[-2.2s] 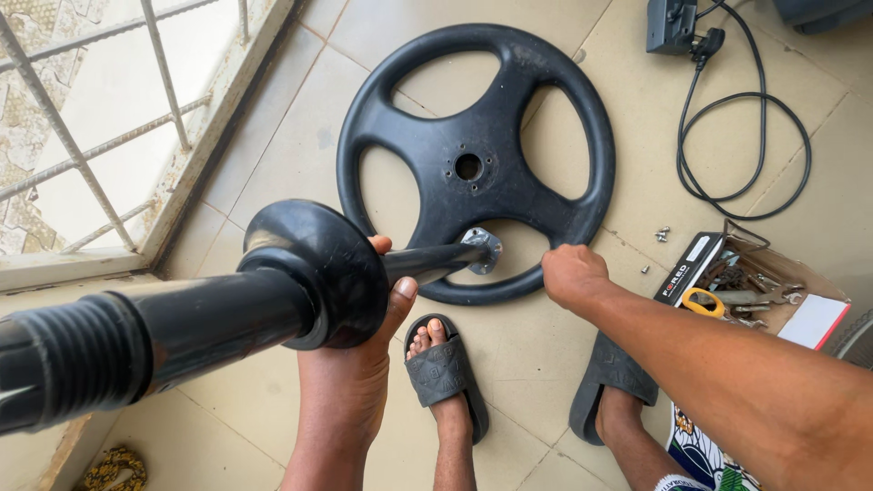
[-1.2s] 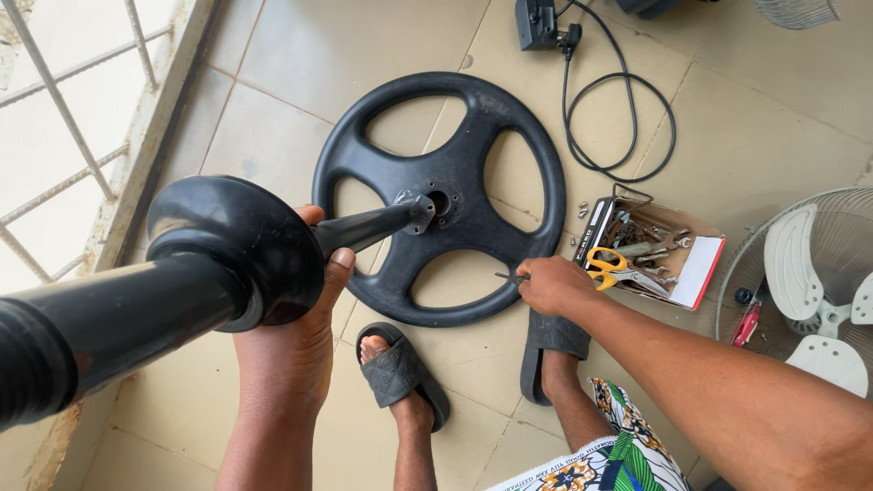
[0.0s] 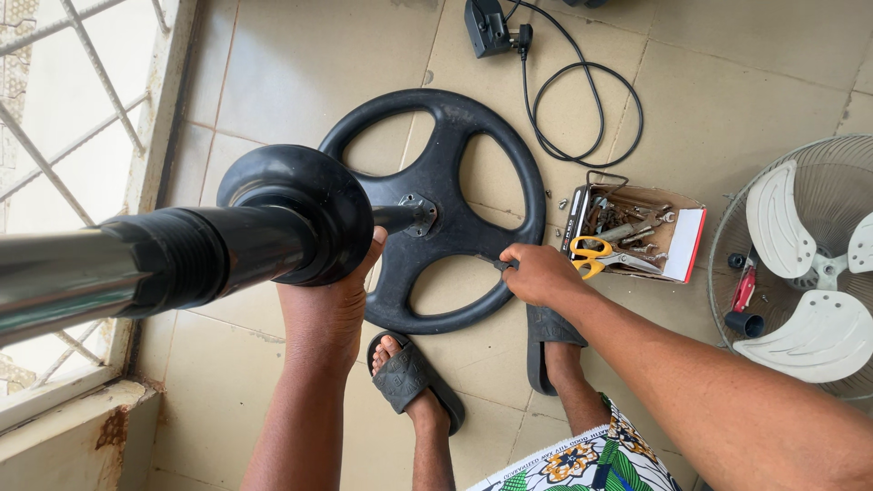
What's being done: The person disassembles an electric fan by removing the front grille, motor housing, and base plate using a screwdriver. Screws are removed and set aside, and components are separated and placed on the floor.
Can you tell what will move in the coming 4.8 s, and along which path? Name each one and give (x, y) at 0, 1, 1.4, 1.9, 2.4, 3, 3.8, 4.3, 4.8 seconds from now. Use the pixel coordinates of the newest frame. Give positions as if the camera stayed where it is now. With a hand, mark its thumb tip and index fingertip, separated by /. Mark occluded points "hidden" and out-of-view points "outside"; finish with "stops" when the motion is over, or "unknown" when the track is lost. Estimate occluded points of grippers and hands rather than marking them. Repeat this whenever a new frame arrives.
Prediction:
black fan stand pole: (266, 241) (279, 218) (299, 204) (276, 204) (302, 193) (295, 201) (279, 216) (288, 214) (292, 220)
black-handled screwdriver: (499, 263) (510, 262) (486, 254) (487, 258) (484, 256) (532, 251) (583, 244) (557, 238) (532, 233)
left hand: (384, 237)/(356, 223) (396, 224)/(364, 208) (415, 221)/(380, 195) (399, 217)/(371, 203) (413, 215)/(390, 201) (412, 220)/(385, 205) (393, 219)/(365, 214) (399, 219)/(373, 213) (402, 221)/(380, 213)
right hand: (507, 276)/(508, 258) (520, 277)/(520, 259) (495, 266)/(495, 248) (495, 271)/(495, 255) (493, 270)/(494, 254) (535, 261)/(536, 244) (571, 272)/(564, 252) (580, 249)/(579, 232) (546, 246)/(540, 234)

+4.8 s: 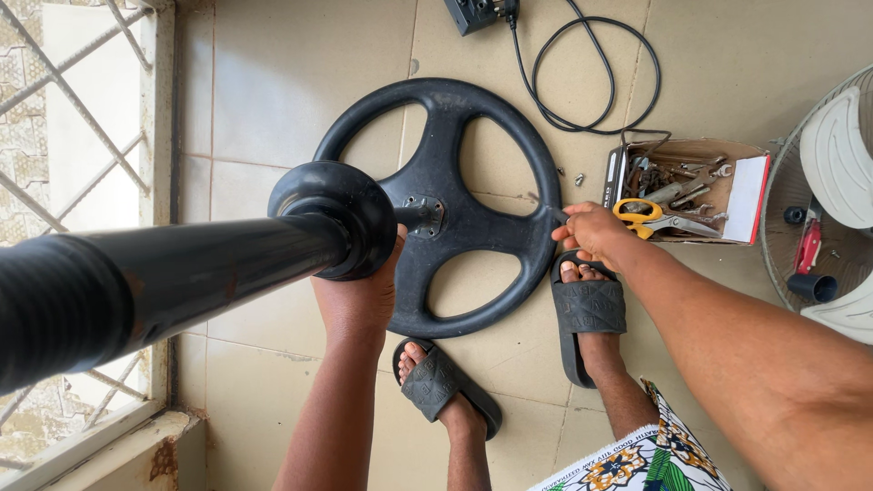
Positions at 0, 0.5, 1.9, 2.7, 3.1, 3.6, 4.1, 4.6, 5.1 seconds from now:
black fan stand pole: (286, 248) (304, 249) (318, 250) (319, 249) (316, 249) (319, 246) (314, 245) (305, 258) (313, 263)
black-handled screwdriver: (554, 213) (587, 190) (464, 183) (452, 180) (452, 176) (444, 183) (457, 183) (447, 219) (445, 216)
small metal screw: (580, 220) (576, 228) (451, 203) (436, 202) stops
left hand: (403, 230)/(380, 225) (419, 229)/(397, 226) (419, 227)/(408, 224) (412, 242)/(397, 223) (411, 240)/(399, 223) (412, 235)/(383, 210) (405, 234)/(380, 210) (404, 244)/(371, 218) (409, 245)/(385, 222)
right hand: (571, 226)/(564, 212) (571, 222)/(586, 221) (454, 207)/(460, 201) (440, 200)/(450, 201) (449, 202)/(447, 192) (443, 201)/(446, 195) (451, 201)/(462, 191) (456, 232)/(460, 226) (455, 228)/(455, 253)

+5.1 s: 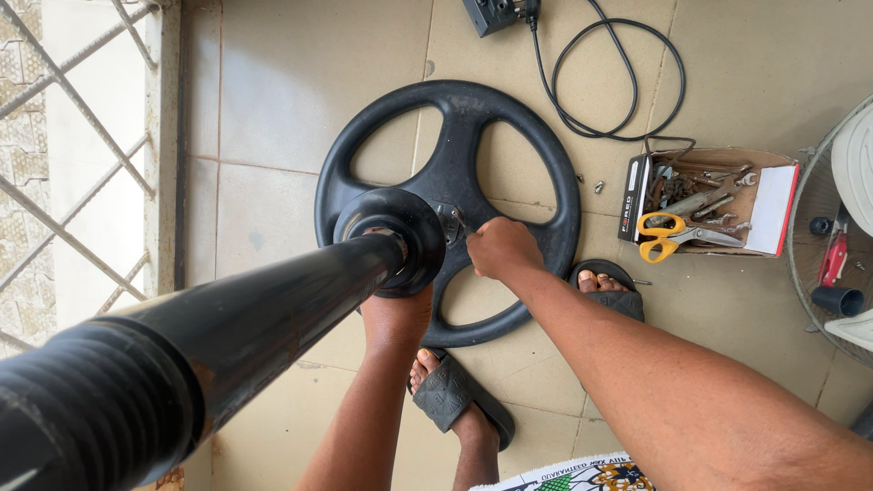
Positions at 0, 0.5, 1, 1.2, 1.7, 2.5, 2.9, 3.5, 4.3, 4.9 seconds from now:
black fan stand pole: (334, 277) (345, 281) (351, 287) (352, 284) (352, 295) (352, 288) (353, 291) (356, 291) (368, 297) (362, 298)
left hand: (432, 260)/(407, 236) (433, 260)/(416, 242) (441, 267)/(421, 247) (440, 268)/(432, 255) (435, 266)/(412, 246) (437, 270)/(427, 264) (432, 272)/(422, 260) (428, 265)/(414, 249) stops
right hand: (476, 240)/(476, 266) (474, 235)/(480, 237) (470, 235)/(470, 245) (465, 235)/(458, 233) (478, 233)/(483, 247) (477, 237)/(468, 234) (472, 227)/(478, 238) (472, 231)/(475, 246) (477, 244)/(480, 252) (476, 235)/(475, 245)

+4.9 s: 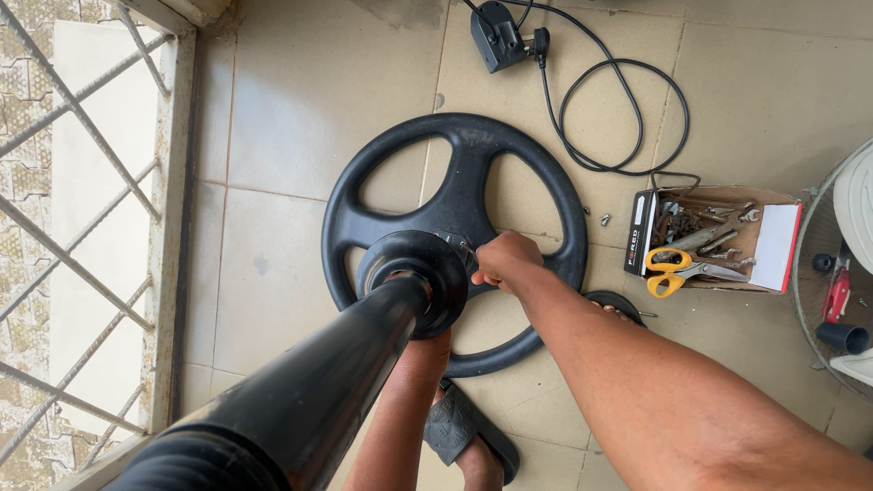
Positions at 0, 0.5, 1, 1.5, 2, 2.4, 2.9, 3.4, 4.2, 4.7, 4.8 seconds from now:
black fan stand pole: (371, 323) (369, 320) (368, 315) (372, 317) (368, 317) (372, 318) (372, 327) (376, 320) (304, 321) (316, 293) (316, 293)
black-handled screwdriver: (472, 251) (468, 247) (469, 245) (468, 248) (468, 245) (469, 242) (467, 240) (464, 238) (586, 209) (619, 194) (617, 188)
small metal screw: (606, 221) (606, 221) (606, 221) (606, 221) (606, 221) (606, 221) (606, 221) (606, 221) (606, 221) (601, 202) (599, 199)
left hand: (439, 293)/(424, 276) (440, 293)/(425, 276) (440, 295)/(425, 278) (442, 296)/(426, 279) (440, 300)/(425, 283) (440, 301)/(425, 284) (442, 304)/(425, 286) (437, 307)/(420, 289) (402, 300)/(389, 281) (421, 275)/(414, 270) (421, 274)/(416, 271)
right hand: (487, 261)/(486, 272) (481, 256)/(481, 263) (487, 250)/(495, 263) (476, 259)/(492, 259) (484, 255)/(481, 266) (484, 246)/(487, 247) (458, 273)/(470, 274) (482, 257)/(477, 263) (559, 230)/(569, 236) (598, 211)/(613, 214) (597, 209)/(608, 213)

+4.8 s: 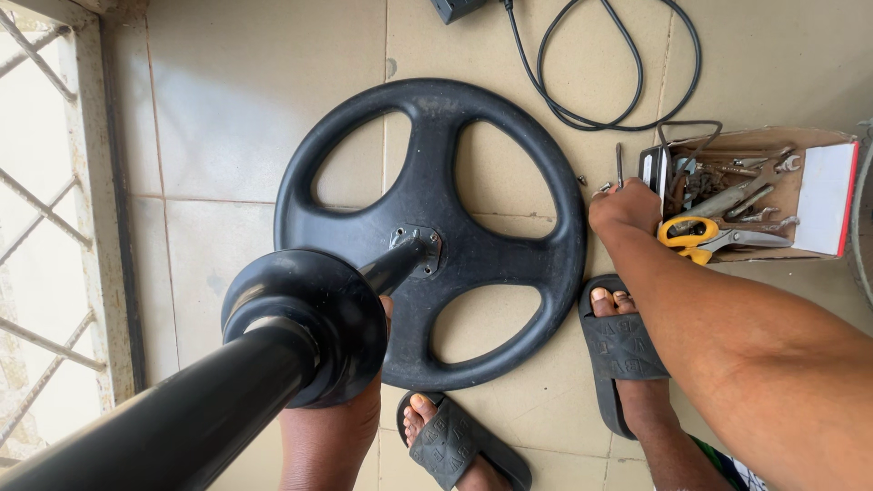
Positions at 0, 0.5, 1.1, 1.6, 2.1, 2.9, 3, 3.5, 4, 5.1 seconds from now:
black fan stand pole: (245, 375) (243, 375) (238, 325) (205, 288) (190, 299) (233, 313) (239, 300) (248, 281) (253, 342) (279, 347)
round black fan base: (430, 235) (430, 235) (430, 235) (430, 235) (427, 263) (421, 284) (430, 266) stops
black-handled screwdriver: (619, 169) (612, 167) (600, 208) (581, 227) (563, 225) (518, 226) (511, 223) (494, 231) (475, 232) (461, 237)
small metal screw: (600, 191) (603, 218) (609, 272) (608, 328) (600, 358) (524, 348) (513, 346) (484, 350) (477, 337) (454, 294)
left hand: (384, 324)/(379, 319) (382, 323)/(380, 327) (374, 325)/(356, 298) (377, 310)/(345, 283) (375, 302)/(332, 291) (385, 304)/(354, 299) (390, 303)/(362, 300) (402, 299)/(368, 289) (418, 397)/(301, 319) (414, 304)/(392, 312)
right hand: (599, 196)/(612, 198) (594, 191)/(602, 195) (591, 238)/(585, 231) (580, 260)/(573, 251) (565, 262)/(559, 254) (521, 262)/(515, 253) (517, 263)/(511, 254) (490, 270)/(491, 252) (475, 261)/(471, 249) (463, 263)/(463, 252)

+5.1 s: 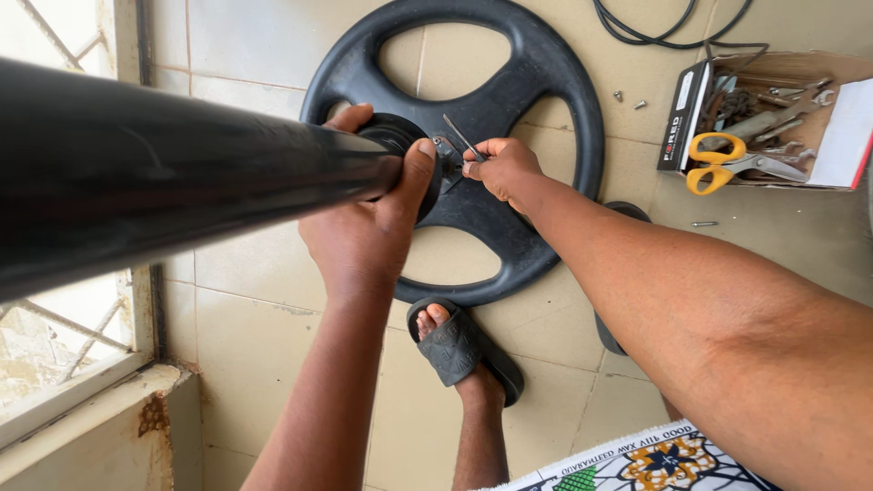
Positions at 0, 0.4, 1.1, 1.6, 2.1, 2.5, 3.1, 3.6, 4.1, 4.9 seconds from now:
black fan stand pole: (280, 166) (282, 152) (301, 183) (282, 199) (282, 204) (286, 209) (289, 210) (290, 215) stops
black-handled screwdriver: (467, 143) (466, 143) (469, 139) (467, 165) (467, 167) (467, 172) (458, 166) (462, 165) (458, 165) hidden
small metal screw: (464, 168) (458, 167) (453, 159) (448, 152) (448, 152) (448, 152) (448, 152) (448, 152) (448, 152) hidden
left hand: (430, 145)/(402, 159) (430, 128)/(422, 164) (439, 134)/(430, 184) (431, 141)/(422, 183) (434, 144)/(424, 185) (432, 143)/(424, 184) (429, 146)/(422, 192) (431, 148)/(424, 197) (428, 146)/(425, 192) (429, 144)/(422, 188)
right hand: (465, 170)/(467, 161) (460, 170)/(463, 163) (463, 166)/(473, 163) (473, 193)/(475, 166) (475, 192)/(479, 180) (471, 193)/(474, 182) (472, 180)/(481, 187) (484, 162)/(491, 169) (468, 158)/(470, 167) (469, 179)/(470, 190)

